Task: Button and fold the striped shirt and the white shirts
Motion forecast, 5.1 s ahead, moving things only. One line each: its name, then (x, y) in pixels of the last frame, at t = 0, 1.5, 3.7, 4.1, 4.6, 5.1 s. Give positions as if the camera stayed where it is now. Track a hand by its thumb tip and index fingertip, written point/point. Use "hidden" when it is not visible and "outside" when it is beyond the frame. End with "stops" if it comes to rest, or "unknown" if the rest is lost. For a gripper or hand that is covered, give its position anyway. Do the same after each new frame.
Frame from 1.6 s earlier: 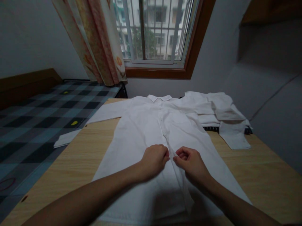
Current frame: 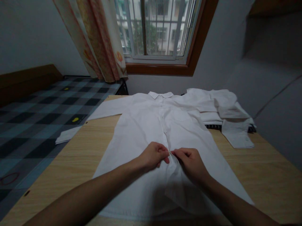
white long-sleeved shirt: (165, 132) (163, 131) (167, 124) (169, 123) (170, 120) (171, 117)
left hand: (170, 153)/(169, 158) (166, 153)/(164, 159) (177, 164)/(184, 148) (194, 123)/(192, 110) (204, 118)/(204, 107) (203, 108)/(202, 108)
right hand: (173, 152)/(171, 160) (171, 154)/(171, 158) (238, 125)/(257, 118) (209, 127)/(217, 116) unknown

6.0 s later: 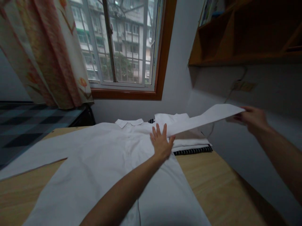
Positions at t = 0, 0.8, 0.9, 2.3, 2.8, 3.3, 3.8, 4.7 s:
white long-sleeved shirt: (131, 164) (129, 166) (128, 168) (132, 164) (133, 163) (135, 167) (135, 163) (135, 159)
left hand: (173, 135)/(164, 125) (134, 129)/(145, 135) (131, 134)/(147, 144) unknown
right hand: (237, 112)/(236, 107) (159, 152)/(154, 152) (163, 139)/(159, 138) (177, 137)/(172, 132) (178, 139)/(172, 131) (180, 137)/(175, 133) (179, 139)/(175, 135) (182, 138)/(179, 135)

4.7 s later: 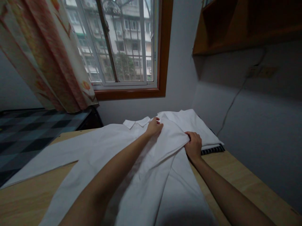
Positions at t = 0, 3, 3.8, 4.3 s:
white long-sleeved shirt: (137, 163) (138, 170) (132, 179) (126, 183)
left hand: (162, 126)/(159, 122) outside (87, 159)/(90, 144) (91, 155)/(90, 145)
right hand: (188, 138)/(184, 134) (167, 132)/(169, 125) (153, 163)/(155, 152) (156, 174)/(159, 155)

